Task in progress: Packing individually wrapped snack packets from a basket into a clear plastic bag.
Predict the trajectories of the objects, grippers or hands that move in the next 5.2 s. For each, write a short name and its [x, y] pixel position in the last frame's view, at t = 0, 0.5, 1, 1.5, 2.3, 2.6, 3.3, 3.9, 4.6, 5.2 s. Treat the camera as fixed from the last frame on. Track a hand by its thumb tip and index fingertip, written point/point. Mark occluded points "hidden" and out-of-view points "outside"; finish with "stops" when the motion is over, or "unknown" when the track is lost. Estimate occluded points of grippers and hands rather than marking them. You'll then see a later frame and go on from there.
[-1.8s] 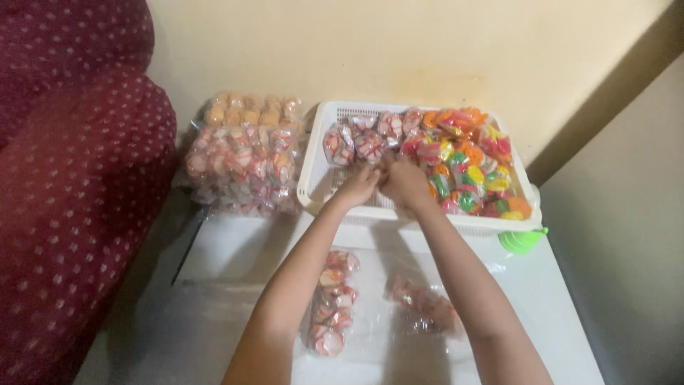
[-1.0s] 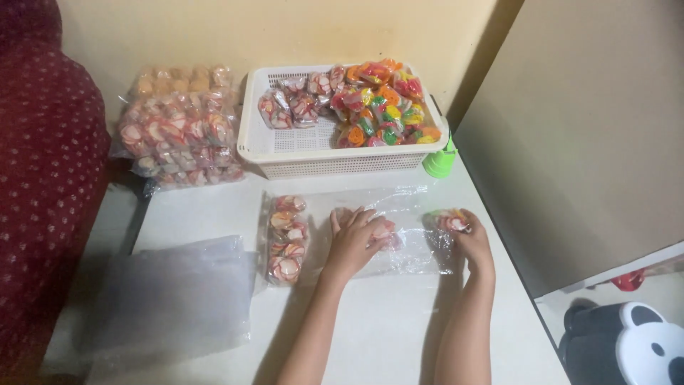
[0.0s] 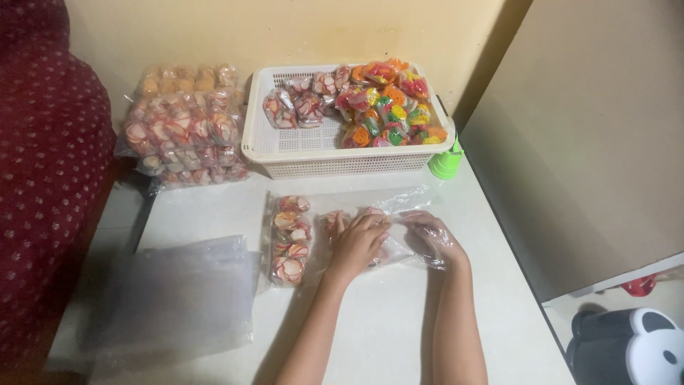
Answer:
red-and-white snack packet: [373, 218] [372, 222] [364, 217] [364, 217] [364, 217] [379, 222] [372, 221] [349, 206] stops
red-and-white snack packet: [279, 108] [279, 108] [276, 107] [283, 121] [366, 146] [484, 197] [409, 232] [383, 220] stops
left hand: [386, 234]/[391, 227] [375, 216]/[382, 208] [281, 104]/[286, 106] [275, 111]/[265, 113] [349, 155]/[356, 158] [387, 233]/[383, 212] [371, 233]/[381, 220] [363, 234]/[378, 220] [337, 175]/[348, 168] [294, 89]/[286, 81]
right hand: [417, 231]/[405, 224] [449, 201]/[449, 195] [297, 124]/[296, 115] [279, 132]/[287, 118] [356, 155]/[369, 129] [468, 195]/[485, 191] [416, 238]/[423, 230] [424, 227]/[417, 224] [377, 168]/[375, 163] [300, 105]/[316, 83]

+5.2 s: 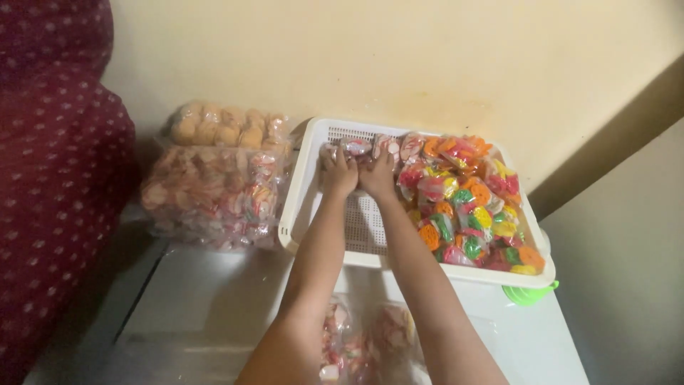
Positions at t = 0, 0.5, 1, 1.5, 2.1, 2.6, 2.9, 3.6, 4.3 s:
clear plastic bag: [385, 342] [385, 342] [385, 342] [385, 342] [385, 342] [385, 342] [385, 342] [385, 342] [405, 345]
red-and-white snack packet: hidden hidden hidden hidden hidden hidden hidden [382, 182] outside
red-and-white snack packet: [358, 353] [358, 353] [358, 353] [358, 353] [358, 353] [358, 353] [358, 353] [358, 353] [360, 335]
red-and-white snack packet: [366, 163] [357, 185] [382, 208] [382, 208] hidden hidden hidden hidden hidden
red-and-white snack packet: [386, 147] [372, 155] hidden hidden hidden hidden hidden hidden hidden
red-and-white snack packet: [411, 147] [411, 147] [403, 149] [391, 154] hidden hidden hidden hidden hidden
left hand: [356, 157]/[347, 142] [338, 173]/[337, 177] [355, 173]/[354, 162] [361, 178]/[357, 164] [359, 179]/[361, 178] [355, 190]/[359, 180] [349, 200]/[351, 190] [379, 183]/[380, 177] outside
right hand: [357, 171]/[381, 147] [352, 179]/[362, 159] [382, 161]/[401, 141] [379, 187]/[378, 159] [367, 216]/[366, 203] [383, 175]/[381, 163] [385, 180]/[385, 174] [370, 192]/[376, 173] outside

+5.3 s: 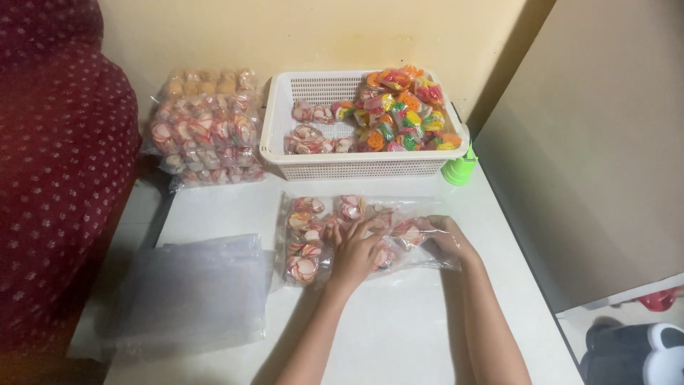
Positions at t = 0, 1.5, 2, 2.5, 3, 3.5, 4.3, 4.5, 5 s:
clear plastic bag: [372, 237] [366, 239] [388, 248] [403, 288] stops
red-and-white snack packet: [351, 206] [345, 205] [381, 211] [384, 218] [387, 227] [390, 236] stops
red-and-white snack packet: [379, 221] [364, 230] [388, 240] [427, 243] [422, 247] stops
red-and-white snack packet: [408, 231] [379, 256] [397, 273] [382, 300] [371, 309] stops
red-and-white snack packet: [332, 228] hidden hidden hidden hidden [361, 258] [374, 252] [371, 253] [359, 262]
red-and-white snack packet: [383, 256] [347, 261] [361, 266] [365, 269] hidden hidden hidden hidden hidden
left hand: [379, 244]/[388, 231] [342, 222]/[340, 209] [371, 225]/[375, 212] [403, 242]/[416, 234] [402, 230]/[417, 215] [342, 230]/[324, 214] [337, 225]/[334, 209] [335, 226]/[337, 212] [339, 227]/[341, 211]
right hand: [411, 228]/[416, 238] [370, 216]/[364, 204] [398, 229]/[399, 216] [404, 272]/[430, 258] [395, 281]/[408, 259] [358, 275]/[364, 247] [361, 258]/[372, 243] [356, 263]/[367, 242] [361, 279]/[361, 257]

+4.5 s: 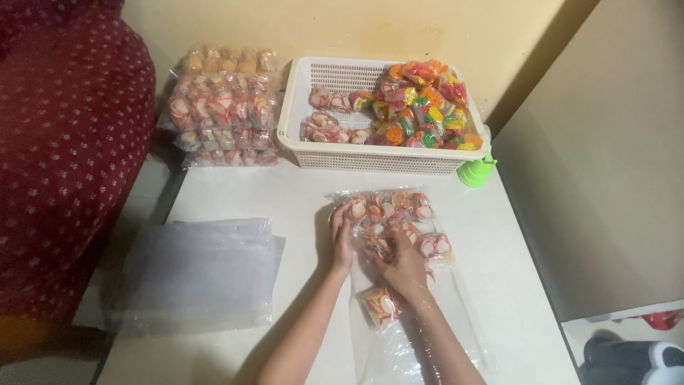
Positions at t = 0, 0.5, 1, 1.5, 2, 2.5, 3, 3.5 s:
red-and-white snack packet: [404, 231] [404, 231] [404, 231] [404, 231] [401, 234] [387, 247] [394, 248] [379, 238]
red-and-white snack packet: [377, 247] [365, 256] [361, 235] [360, 226] stops
left hand: [346, 218]/[349, 204] [351, 219]/[354, 203] [355, 221]/[355, 204] [366, 232]/[363, 210] [366, 231]/[364, 208] [366, 231]/[363, 208] [366, 228]/[365, 207] [366, 224]/[368, 206]
right hand: [367, 257]/[379, 237] [370, 273]/[371, 252] [356, 258]/[364, 228] [360, 248]/[362, 243] [386, 263]/[386, 243] [382, 253]/[389, 231] [375, 270]/[382, 236] [375, 259]/[384, 233]

